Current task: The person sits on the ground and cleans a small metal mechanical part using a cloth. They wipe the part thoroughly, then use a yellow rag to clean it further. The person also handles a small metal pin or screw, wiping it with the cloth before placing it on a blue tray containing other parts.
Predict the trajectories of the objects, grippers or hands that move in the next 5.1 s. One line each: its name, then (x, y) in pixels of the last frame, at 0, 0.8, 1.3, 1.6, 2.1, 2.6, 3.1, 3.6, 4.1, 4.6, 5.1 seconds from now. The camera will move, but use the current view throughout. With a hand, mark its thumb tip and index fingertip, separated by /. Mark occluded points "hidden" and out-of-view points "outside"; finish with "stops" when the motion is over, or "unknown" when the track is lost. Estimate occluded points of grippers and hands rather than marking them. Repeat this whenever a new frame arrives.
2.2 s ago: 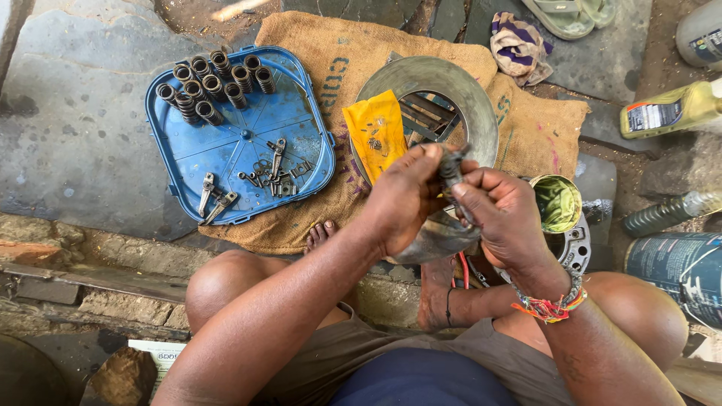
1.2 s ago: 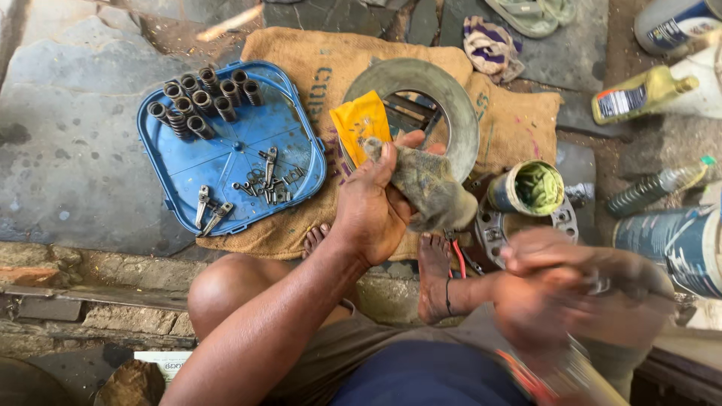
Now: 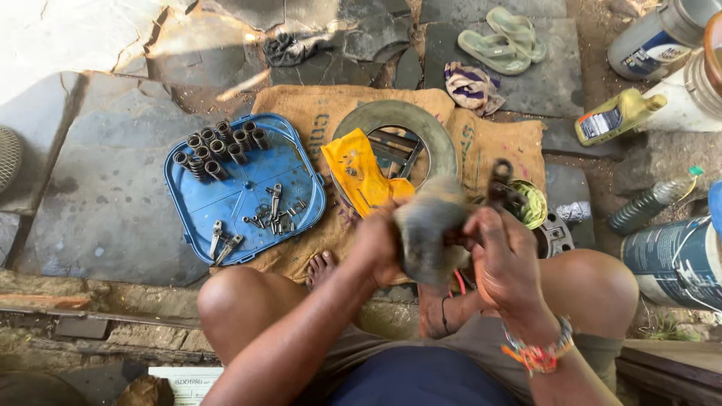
dark metal lever: (501, 189) (586, 283) (528, 253) (501, 240) (465, 222) (466, 235) (472, 239) (449, 247) (470, 259) (472, 236) (472, 231)
grey and blue patterned rag: (431, 228) (437, 232) (436, 237) (440, 234) (427, 224) (436, 230) (434, 251) (428, 235) (448, 260) (414, 232) (430, 231)
left hand: (398, 197)/(423, 200) (407, 215)/(435, 212) (404, 217)/(432, 207) (406, 217)/(434, 206) (410, 203)/(432, 194) (437, 220)/(443, 213) (448, 236)/(451, 227) (428, 202)/(426, 212) (454, 230)/(451, 233) (394, 193)/(418, 199) (425, 197)/(443, 203)
right hand: (489, 219)/(473, 233) (469, 284)/(475, 281) (442, 264)/(447, 277) (460, 274)/(457, 269) (462, 245)/(459, 268) (463, 258)/(478, 280) (483, 245)/(486, 270) (450, 267)/(462, 274) (478, 259)/(483, 275) (481, 250)/(488, 242) (473, 250)/(473, 247)

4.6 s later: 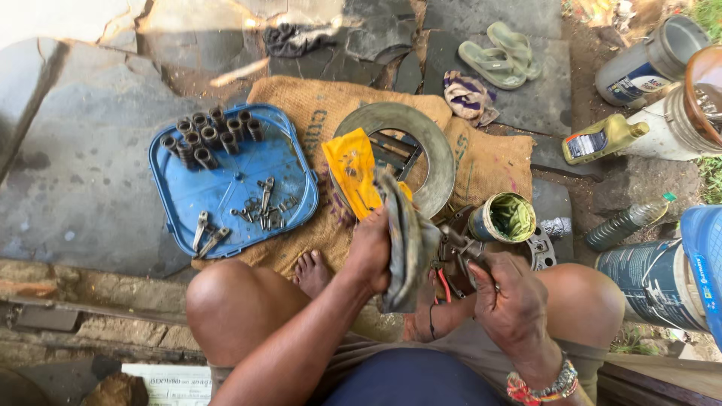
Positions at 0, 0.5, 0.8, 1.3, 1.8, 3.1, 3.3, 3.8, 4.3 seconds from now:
dark metal lever: (465, 250) (463, 246) (478, 229) (455, 231) (434, 239) (440, 239) (438, 245) (436, 246) (535, 198)
grey and blue patterned rag: (406, 244) (422, 244) (406, 237) (427, 253) (421, 237) (431, 234) (433, 236) (431, 236) (400, 228)
left hand: (387, 203)/(411, 211) (419, 209)/(436, 216) (392, 206)/(404, 203) (420, 230)/(430, 228) (420, 227)/(429, 220) (430, 232)/(434, 215) (431, 231)/(436, 214) (426, 230)/(433, 210) (377, 192)/(384, 189)
right hand: (473, 265)/(480, 257) (464, 264)/(463, 261) (498, 238)/(483, 251) (468, 248)/(459, 254) (430, 246)/(421, 253) (445, 256)/(452, 239) (426, 261)/(432, 239) (437, 258)/(433, 243) (523, 245)/(510, 240)

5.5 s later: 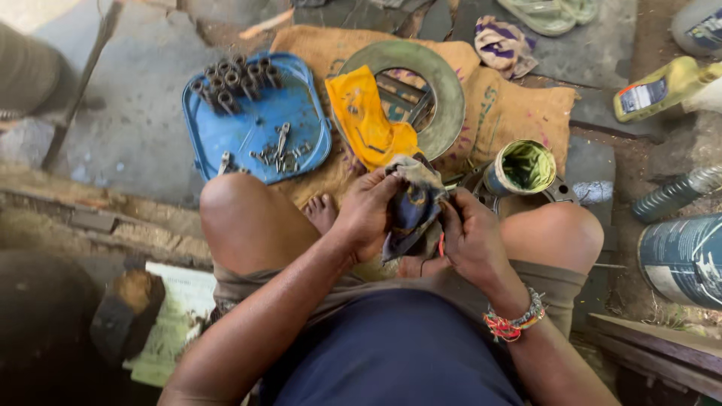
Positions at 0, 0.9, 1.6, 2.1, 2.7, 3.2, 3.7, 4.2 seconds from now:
dark metal lever: (446, 197) (605, 187) (564, 183) (511, 189) (406, 206) hidden hidden hidden
grey and blue patterned rag: (413, 205) (369, 165) (323, 194) (353, 212) (363, 214) (372, 221) (373, 208) (372, 209)
left hand: (401, 171)/(418, 167) (380, 186)/(395, 174) (342, 185)/(352, 183) (366, 194)/(368, 191) (362, 195)/(350, 197) (373, 204)/(359, 191) (367, 196)/(333, 193) (396, 203)/(401, 180)
right hand: (441, 208)/(439, 212) (591, 215)/(571, 224) (575, 203)/(537, 203) (413, 210)/(424, 211) (397, 207)/(415, 210) (398, 208)/(402, 194) (426, 192)/(434, 191) (420, 219)/(427, 200)

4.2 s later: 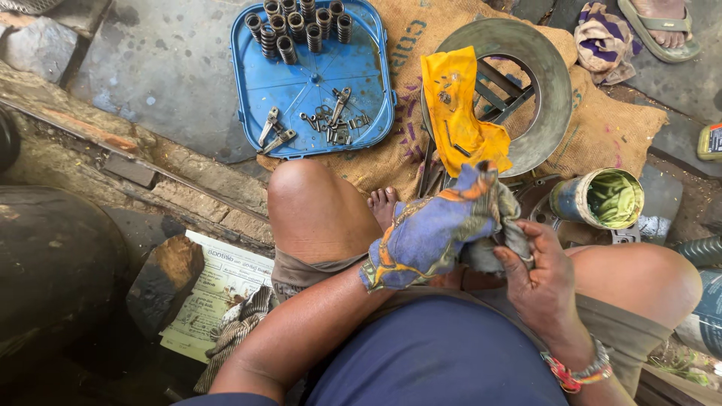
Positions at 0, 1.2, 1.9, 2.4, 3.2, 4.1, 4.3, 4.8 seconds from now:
dark metal lever: hidden (471, 228) (485, 217) (484, 208) (487, 185) (388, 22) (394, 28) (401, 34)
grey and blue patterned rag: (444, 226) (423, 223) (419, 223) (425, 245) (447, 233) (388, 181) stops
left hand: (479, 227)/(490, 203) (433, 203)/(410, 177) (442, 208)/(397, 190) (471, 226)/(473, 217) (491, 166)/(490, 157) outside/(387, 9) (394, 2)/(394, 19) (405, 6)/(403, 22)
right hand: (500, 250)/(512, 230) (470, 254)/(472, 257) (488, 238)/(485, 235) (489, 227)/(485, 225) (496, 196)/(482, 201) (457, 88)/(448, 70) (451, 97)/(433, 74) (463, 96)/(447, 74)

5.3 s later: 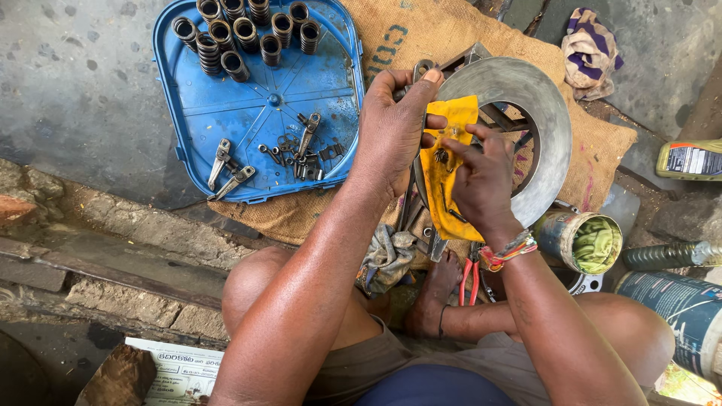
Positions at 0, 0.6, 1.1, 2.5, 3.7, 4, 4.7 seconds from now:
dark metal lever: (422, 99) (421, 101) (456, 115) (481, 156) (480, 162) stops
tiny metal pin: hidden (473, 145) (480, 177) (494, 178) (491, 166) stops
left hand: (435, 72)/(425, 81) (430, 86)/(427, 78) (459, 120)/(460, 98) (492, 177)/(485, 146) (473, 180)/(487, 127) stops
right hand: (469, 164)/(447, 141) (479, 146)/(480, 133) (499, 171)/(504, 163) (500, 188)/(509, 169) (504, 168)/(514, 155) stops

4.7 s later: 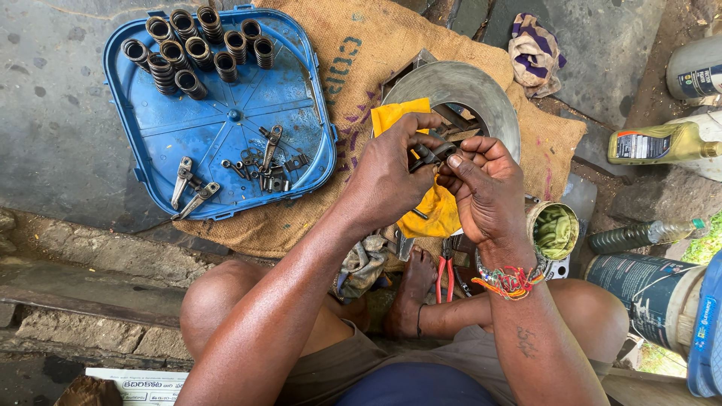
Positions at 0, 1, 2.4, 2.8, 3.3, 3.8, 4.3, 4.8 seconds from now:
dark metal lever: (434, 153) (434, 150) (430, 147) (431, 146) (404, 116) stops
left hand: (429, 172)/(434, 123) (431, 172)/(437, 108) (430, 166)/(427, 109) (432, 163)/(430, 104) (401, 132)/(394, 74) stops
right hand: (456, 159)/(467, 144) (456, 154)/(464, 137) (454, 150)/(463, 132) (458, 151)/(465, 135) (423, 159)/(416, 141) (422, 156)/(410, 134) (428, 150)/(414, 133) (430, 146)/(419, 128)

